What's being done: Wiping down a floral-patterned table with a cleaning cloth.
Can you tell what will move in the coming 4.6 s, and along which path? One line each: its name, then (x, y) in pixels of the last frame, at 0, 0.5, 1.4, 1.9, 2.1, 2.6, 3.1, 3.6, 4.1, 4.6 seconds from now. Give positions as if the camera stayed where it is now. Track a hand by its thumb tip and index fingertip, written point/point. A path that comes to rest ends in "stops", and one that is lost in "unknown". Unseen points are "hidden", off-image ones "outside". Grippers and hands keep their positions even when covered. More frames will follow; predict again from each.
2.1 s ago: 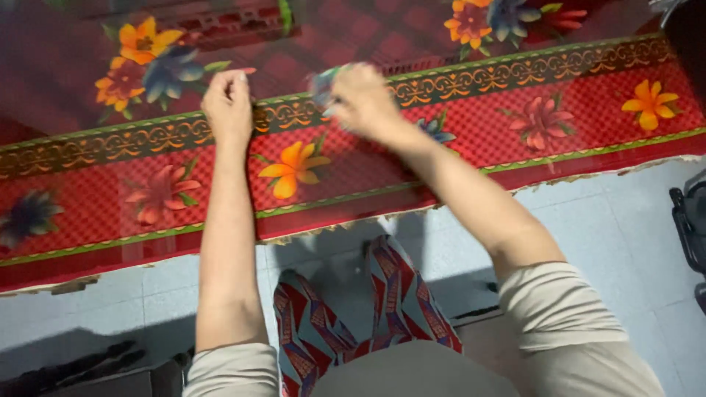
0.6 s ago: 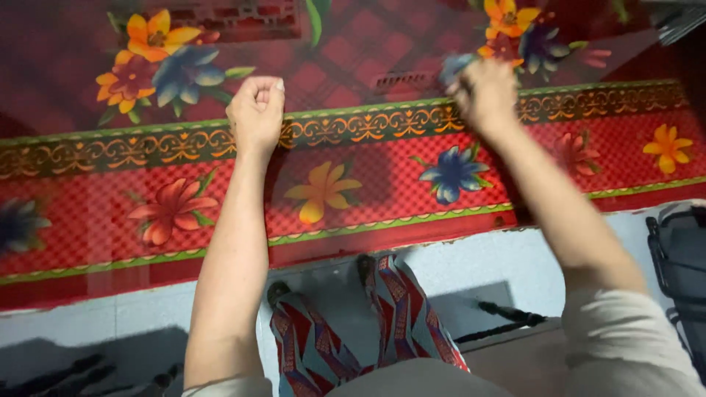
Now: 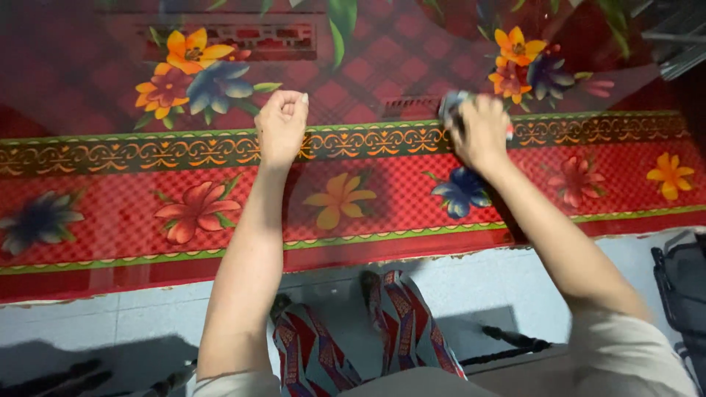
multicolored cleaning cloth: (463, 111) (426, 102) (616, 102) (377, 115) (357, 122) (603, 108) (502, 109) (351, 142) (603, 112) (460, 110)
left hand: (304, 95)/(303, 101) (301, 96)/(298, 99) (311, 91)/(305, 96) (312, 87)/(309, 92) (306, 84)/(306, 88) (299, 82)/(301, 86) (313, 82)/(307, 88) (301, 79)/(300, 83) (289, 80)/(290, 83) (301, 75)/(298, 82)
right hand: (464, 116)/(475, 103) (395, 115)/(407, 97) (589, 106)/(617, 89) (358, 145)/(366, 111) (351, 153)/(349, 120) (577, 124)/(595, 102) (473, 123)/(492, 100) (347, 176)/(347, 138) (571, 128)/(591, 104) (434, 130)/(452, 102)

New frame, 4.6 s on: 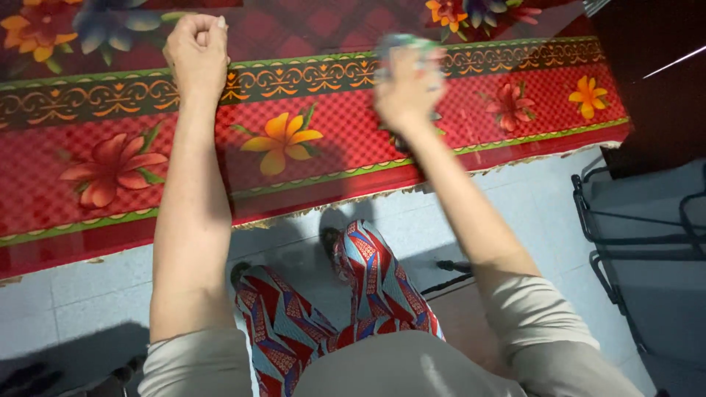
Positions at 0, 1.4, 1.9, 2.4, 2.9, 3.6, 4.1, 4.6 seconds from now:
multicolored cleaning cloth: (409, 57) (438, 62) (299, 104) (539, 66) (431, 75) (432, 105) (519, 46) outside
left hand: (219, 17)/(216, 27) (211, 4)/(204, 27) (213, 6)/(215, 22) (180, 5)/(188, 18) (200, 15)/(206, 27) (183, 1)/(187, 22) outside outside
right hand: (384, 82)/(401, 48) (397, 86)/(427, 55) (298, 158)/(298, 111) (508, 86)/(531, 58) (390, 109)/(419, 75) (418, 146)/(422, 116) (480, 48)/(506, 32) (220, 4)/outside

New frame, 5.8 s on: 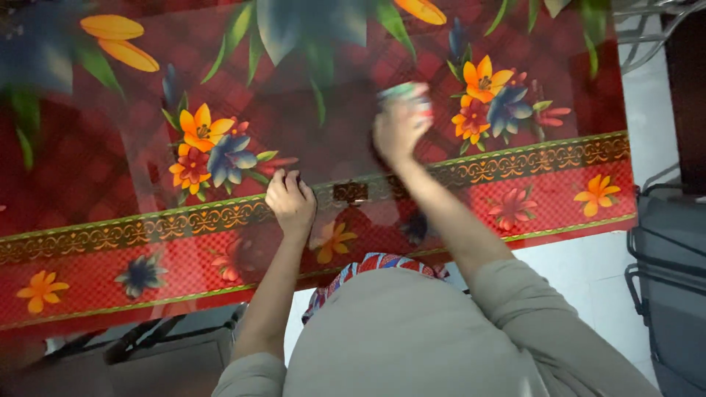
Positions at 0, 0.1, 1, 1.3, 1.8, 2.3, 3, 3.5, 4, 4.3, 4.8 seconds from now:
multicolored cleaning cloth: (405, 103) (352, 122) outside (402, 1) (373, 104) outside (317, 114) (321, 22) outside outside (311, 130)
left hand: (301, 183)/(292, 171) (300, 185)/(291, 173) (244, 87)/(234, 81) (240, 85)/(229, 79) (238, 87)/(228, 82) (241, 84)/(229, 76) (238, 88)/(226, 81) (234, 87)/(220, 80) (235, 86)/(223, 79) (239, 87)/(227, 78) (242, 91)/(230, 83)
right hand: (384, 117)/(401, 92) (346, 138)/(359, 120) outside (396, 4)/outside (376, 114)/(383, 111) outside (314, 123)/(320, 120) (322, 39)/(326, 34) outside outside (317, 142)/(318, 136)

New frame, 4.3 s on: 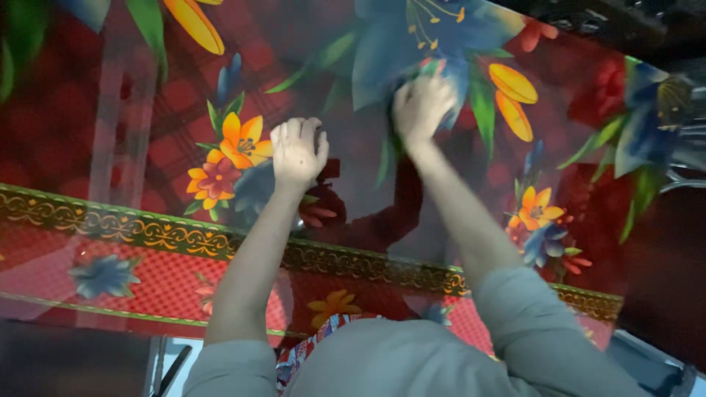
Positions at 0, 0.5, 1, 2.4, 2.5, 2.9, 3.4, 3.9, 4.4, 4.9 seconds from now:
multicolored cleaning cloth: (421, 79) (363, 203) (398, 57) (340, 113) (335, 83) (333, 20) (331, 147) (330, 160) (256, 47) (413, 32)
left hand: (324, 135)/(317, 122) (321, 138)/(314, 126) (326, 137)/(320, 123) (316, 143)/(314, 131) (316, 141)/(314, 130) (312, 140)/(310, 129) (302, 145)/(298, 134) (310, 139)/(295, 118) (320, 138)/(296, 110) (316, 140)/(301, 121)
right hand: (411, 86)/(421, 87) (364, 216)/(368, 212) (396, 61)/(402, 53) (346, 125)/(335, 108) (343, 94)/(331, 73) (337, 23)/(332, 2) (328, 164)/(323, 142) (335, 172)/(326, 160) (256, 54)/(248, 32) (398, 43)/(409, 19)

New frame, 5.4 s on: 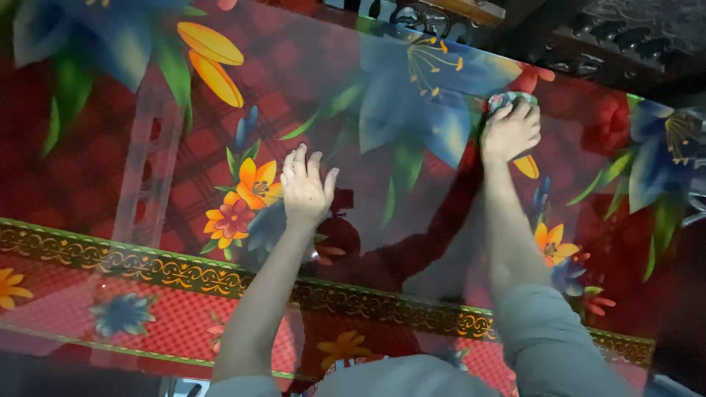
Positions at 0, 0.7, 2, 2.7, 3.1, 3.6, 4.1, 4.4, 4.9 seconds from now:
multicolored cleaning cloth: (511, 107) (320, 41) (533, 123) (433, 65) (580, 123) (555, 175) (372, 108) (419, 104) (564, 182)
left hand: (335, 171)/(317, 153) (339, 170)/(324, 150) (333, 166)/(317, 147) (326, 162)/(316, 144) stops
right hand: (500, 102)/(517, 95) (305, 64)/(312, 33) (516, 121)/(543, 115) (415, 87)/(425, 56) (568, 137)/(587, 113) (536, 167)/(566, 166) (346, 132)/(364, 103) (398, 134)/(409, 103) (539, 185)/(567, 176)

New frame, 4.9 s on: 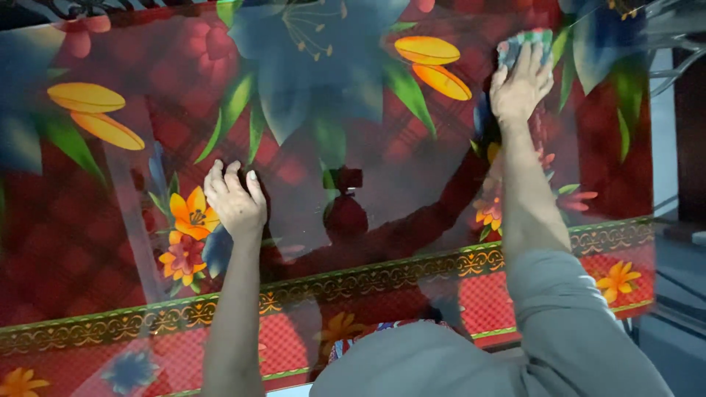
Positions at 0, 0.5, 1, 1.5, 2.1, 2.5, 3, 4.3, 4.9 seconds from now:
multicolored cleaning cloth: (525, 51) (417, 109) (380, 142) (510, 79) (343, 149) (365, 164) (529, 104) (480, 176) (518, 166)
left hand: (252, 172)/(234, 162) (252, 174)/(234, 164) (386, 140)/(367, 110) (520, 92)/(511, 48) (343, 161)/(335, 128) (374, 167)/(363, 140) (545, 111)/(538, 93) (478, 193)/(481, 156) (512, 179)/(525, 146)
right hand: (499, 69)/(526, 42) (391, 129)/(415, 102) (611, 194)/(640, 185) (588, 182)/(614, 174) (584, 183)/(607, 177) (579, 182)/(602, 176) (574, 183)/(600, 177) (568, 186)/(593, 181) (561, 185)/(586, 179)

